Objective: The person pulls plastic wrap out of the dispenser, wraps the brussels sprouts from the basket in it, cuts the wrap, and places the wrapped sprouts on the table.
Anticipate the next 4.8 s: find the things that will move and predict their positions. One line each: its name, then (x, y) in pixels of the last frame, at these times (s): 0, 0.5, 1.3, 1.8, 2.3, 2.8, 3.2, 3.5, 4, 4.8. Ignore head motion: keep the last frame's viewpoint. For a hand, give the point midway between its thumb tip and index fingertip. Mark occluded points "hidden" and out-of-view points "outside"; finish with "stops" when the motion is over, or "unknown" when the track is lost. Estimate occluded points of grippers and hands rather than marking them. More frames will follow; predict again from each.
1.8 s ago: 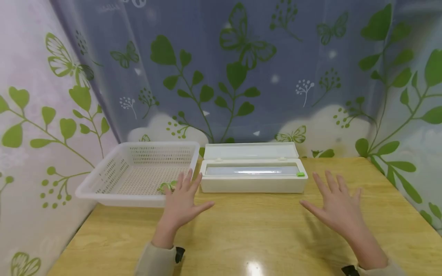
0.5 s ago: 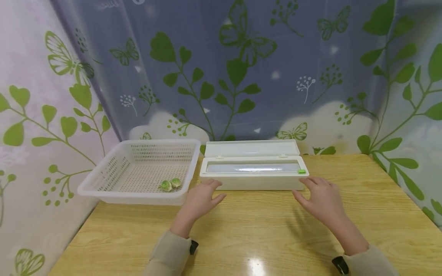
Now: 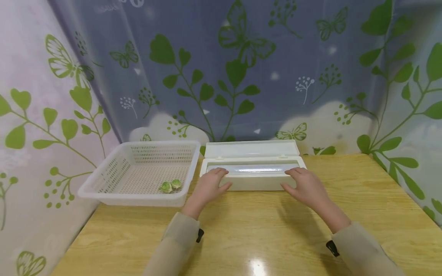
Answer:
left hand: (230, 176) (229, 173) (227, 177) (227, 173) (228, 172) (224, 168) (222, 168) (221, 167) (217, 169) (216, 165)
right hand: (280, 177) (277, 173) (279, 174) (279, 171) (280, 164) (282, 161) (279, 164) stops

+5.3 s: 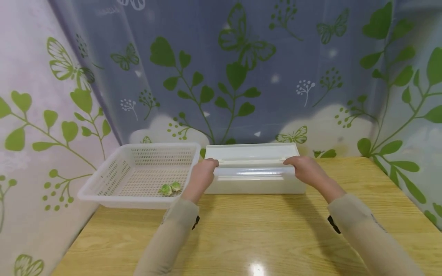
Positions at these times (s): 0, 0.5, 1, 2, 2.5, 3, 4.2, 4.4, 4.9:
clear plastic wrap sheet: (251, 169) (251, 167) (252, 162) (252, 157) (252, 157) (253, 157) (253, 154) (254, 158) (256, 170)
left hand: (214, 166) (211, 162) (214, 158) (212, 150) (210, 149) (210, 150) (205, 147) (203, 151) (202, 174)
right hand: (287, 163) (290, 160) (292, 155) (296, 146) (298, 146) (300, 144) (303, 140) (304, 143) (307, 169)

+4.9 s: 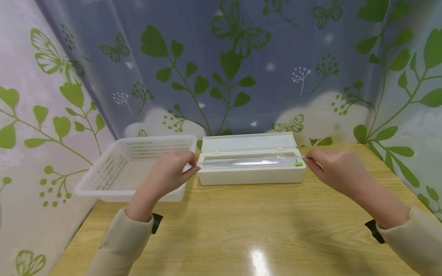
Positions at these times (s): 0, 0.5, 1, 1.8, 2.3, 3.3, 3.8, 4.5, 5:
clear plastic wrap sheet: (251, 162) (249, 178) (249, 189) (252, 196) (253, 197) (253, 200) stops
left hand: (198, 167) (206, 191) (210, 208) (205, 222) (205, 226) (208, 224) (207, 226) (208, 225) (205, 228)
right hand: (303, 159) (287, 189) (284, 209) (303, 224) (305, 225) (302, 229) (299, 232) (297, 227) (297, 225)

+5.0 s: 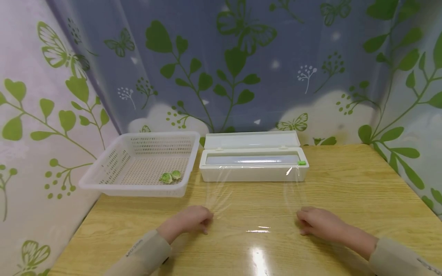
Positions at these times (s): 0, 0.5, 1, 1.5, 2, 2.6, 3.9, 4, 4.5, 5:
left hand: (207, 225) (207, 224) (206, 224) (206, 224) (206, 221) (214, 208) (194, 170) (190, 168) (177, 164) (174, 167)

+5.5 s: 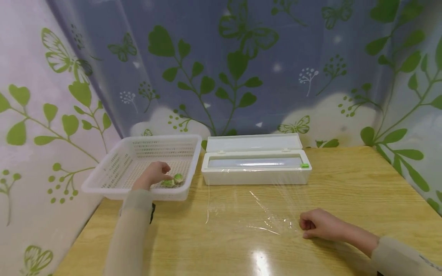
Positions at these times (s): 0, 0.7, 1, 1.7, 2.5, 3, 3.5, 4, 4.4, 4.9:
green brussels sprout: (168, 182) (170, 180) (170, 181) (169, 180) (183, 156) (208, 161) (230, 174) (248, 194) (255, 203) (256, 206)
left hand: (175, 171) (175, 176) (175, 176) (172, 175) (188, 156) (211, 161) (232, 174) (250, 192) (254, 202) (255, 205)

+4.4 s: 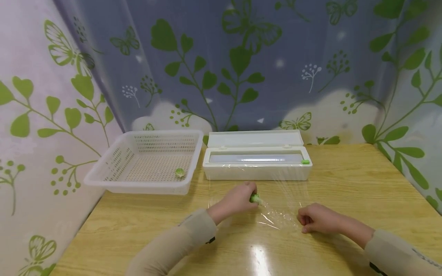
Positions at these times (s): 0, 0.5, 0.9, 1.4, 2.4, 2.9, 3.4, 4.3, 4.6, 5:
left hand: (254, 197) (256, 200) (256, 200) (254, 200) (252, 199) (251, 199) (251, 198) (232, 205) (225, 212) (219, 217)

